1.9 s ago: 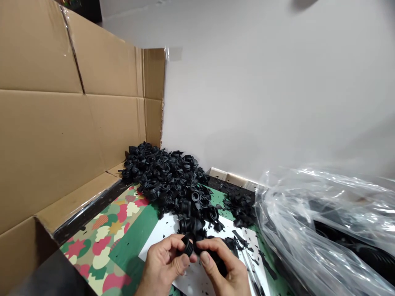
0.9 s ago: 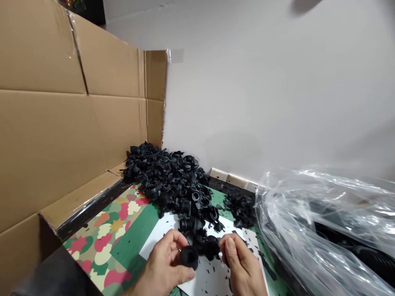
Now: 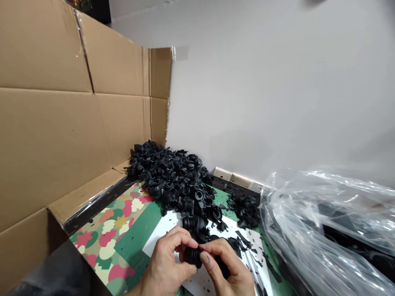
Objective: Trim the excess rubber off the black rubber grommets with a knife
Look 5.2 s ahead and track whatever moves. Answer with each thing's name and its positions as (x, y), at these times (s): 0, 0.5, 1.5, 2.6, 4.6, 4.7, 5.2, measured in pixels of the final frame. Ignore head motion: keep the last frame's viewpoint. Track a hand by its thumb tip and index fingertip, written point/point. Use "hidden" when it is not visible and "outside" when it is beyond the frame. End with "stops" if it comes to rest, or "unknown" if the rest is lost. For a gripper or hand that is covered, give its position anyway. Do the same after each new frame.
black ribbed rubber grommet: (193, 256) (190, 256) (185, 248) (191, 243) (189, 237) (191, 240) (196, 242)
black-handled trimming knife: (259, 284) (259, 284) (259, 284) hidden (223, 245) (217, 244) (215, 241)
left hand: (189, 269)/(198, 252) (194, 263)/(196, 252) (198, 252)/(201, 250) (191, 252)/(193, 239) (188, 225)/(198, 229) (191, 227)/(200, 230) (198, 234)/(188, 228)
right hand: (205, 251)/(201, 255) (203, 251)/(198, 259) (231, 235)/(214, 232) unknown

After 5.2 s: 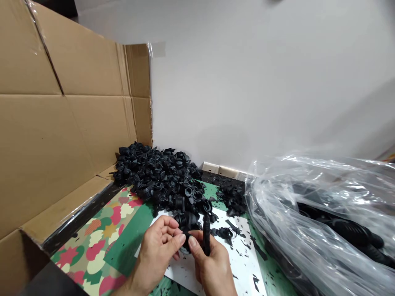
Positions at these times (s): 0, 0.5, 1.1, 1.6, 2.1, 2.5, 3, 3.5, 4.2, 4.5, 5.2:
black ribbed rubber grommet: (188, 242) (191, 247) (190, 249) (191, 250) (190, 250) (195, 251) (192, 250) (188, 251) (190, 251) (193, 252) (189, 251)
black-handled trimming knife: (206, 237) (215, 240) (215, 244) (214, 244) (215, 244) (217, 245) (215, 241) (211, 244) stops
left hand: (188, 234)/(179, 229) (183, 241)/(192, 248) (183, 244)/(185, 259) (184, 240)/(184, 254) (183, 243)/(184, 256) (187, 246)/(186, 264) (179, 231)/(176, 244) (180, 246)/(186, 259) (180, 247)/(182, 264) (180, 249)/(183, 261) (185, 245)/(177, 251)
right hand: (188, 232)/(188, 236) (198, 235)/(193, 235) (195, 241)/(193, 237) (195, 240)/(194, 236) (196, 241)/(195, 237) (196, 242)/(197, 238) stops

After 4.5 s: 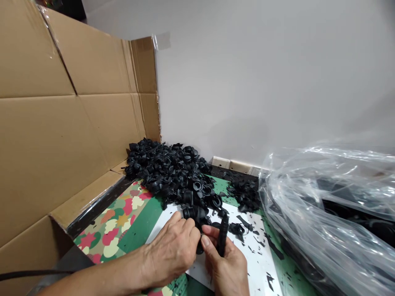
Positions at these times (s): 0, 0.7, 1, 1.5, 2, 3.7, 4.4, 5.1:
black ribbed rubber grommet: (200, 243) (196, 242) (196, 241) (199, 241) (199, 242) (201, 240) (209, 235) (209, 235)
black-handled trimming knife: (222, 238) (220, 237) (221, 237) (223, 239) (222, 237) hidden (233, 237) (232, 232)
left hand: (187, 240)/(190, 251) (192, 236)/(184, 241) (186, 237)/(188, 246) (193, 239)/(187, 249) (192, 235)/(190, 246) (196, 233)/(195, 239) (202, 234)/(201, 232) (208, 229)/(202, 228)

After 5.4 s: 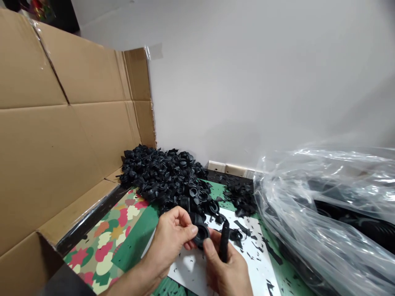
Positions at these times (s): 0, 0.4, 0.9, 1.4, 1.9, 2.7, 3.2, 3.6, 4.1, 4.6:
black ribbed rubber grommet: (201, 235) (201, 240) (199, 243) (200, 252) (194, 254) (193, 248) (191, 246) (193, 248) (195, 250) (200, 248)
black-handled trimming knife: (224, 243) (224, 244) (223, 246) (217, 249) (216, 248) (216, 246) (215, 246) (216, 246) (214, 248) (221, 244)
left hand: (201, 227)/(190, 227) (193, 234)/(199, 243) (192, 239)/(194, 249) (192, 250)/(191, 261) (183, 228)/(176, 239) (183, 254)/(190, 237) (190, 243)/(189, 239) (180, 242)/(189, 252) (184, 247)/(190, 259) (185, 233)/(186, 246)
right hand: (205, 234)/(203, 230) (207, 237)/(205, 231) (204, 240)/(204, 232) (202, 244)/(200, 236) (199, 248)/(199, 241) (198, 244)/(198, 240) (196, 243)/(195, 243) (199, 242)/(198, 238) (199, 243)/(195, 239) (205, 240)/(203, 237)

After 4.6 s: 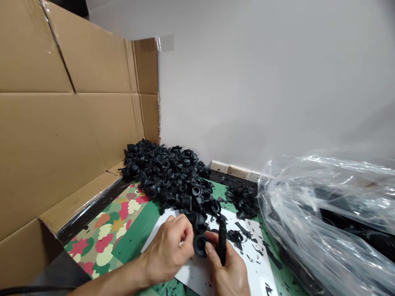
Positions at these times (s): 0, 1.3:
left hand: (187, 230)/(188, 243) (194, 244)/(199, 246)

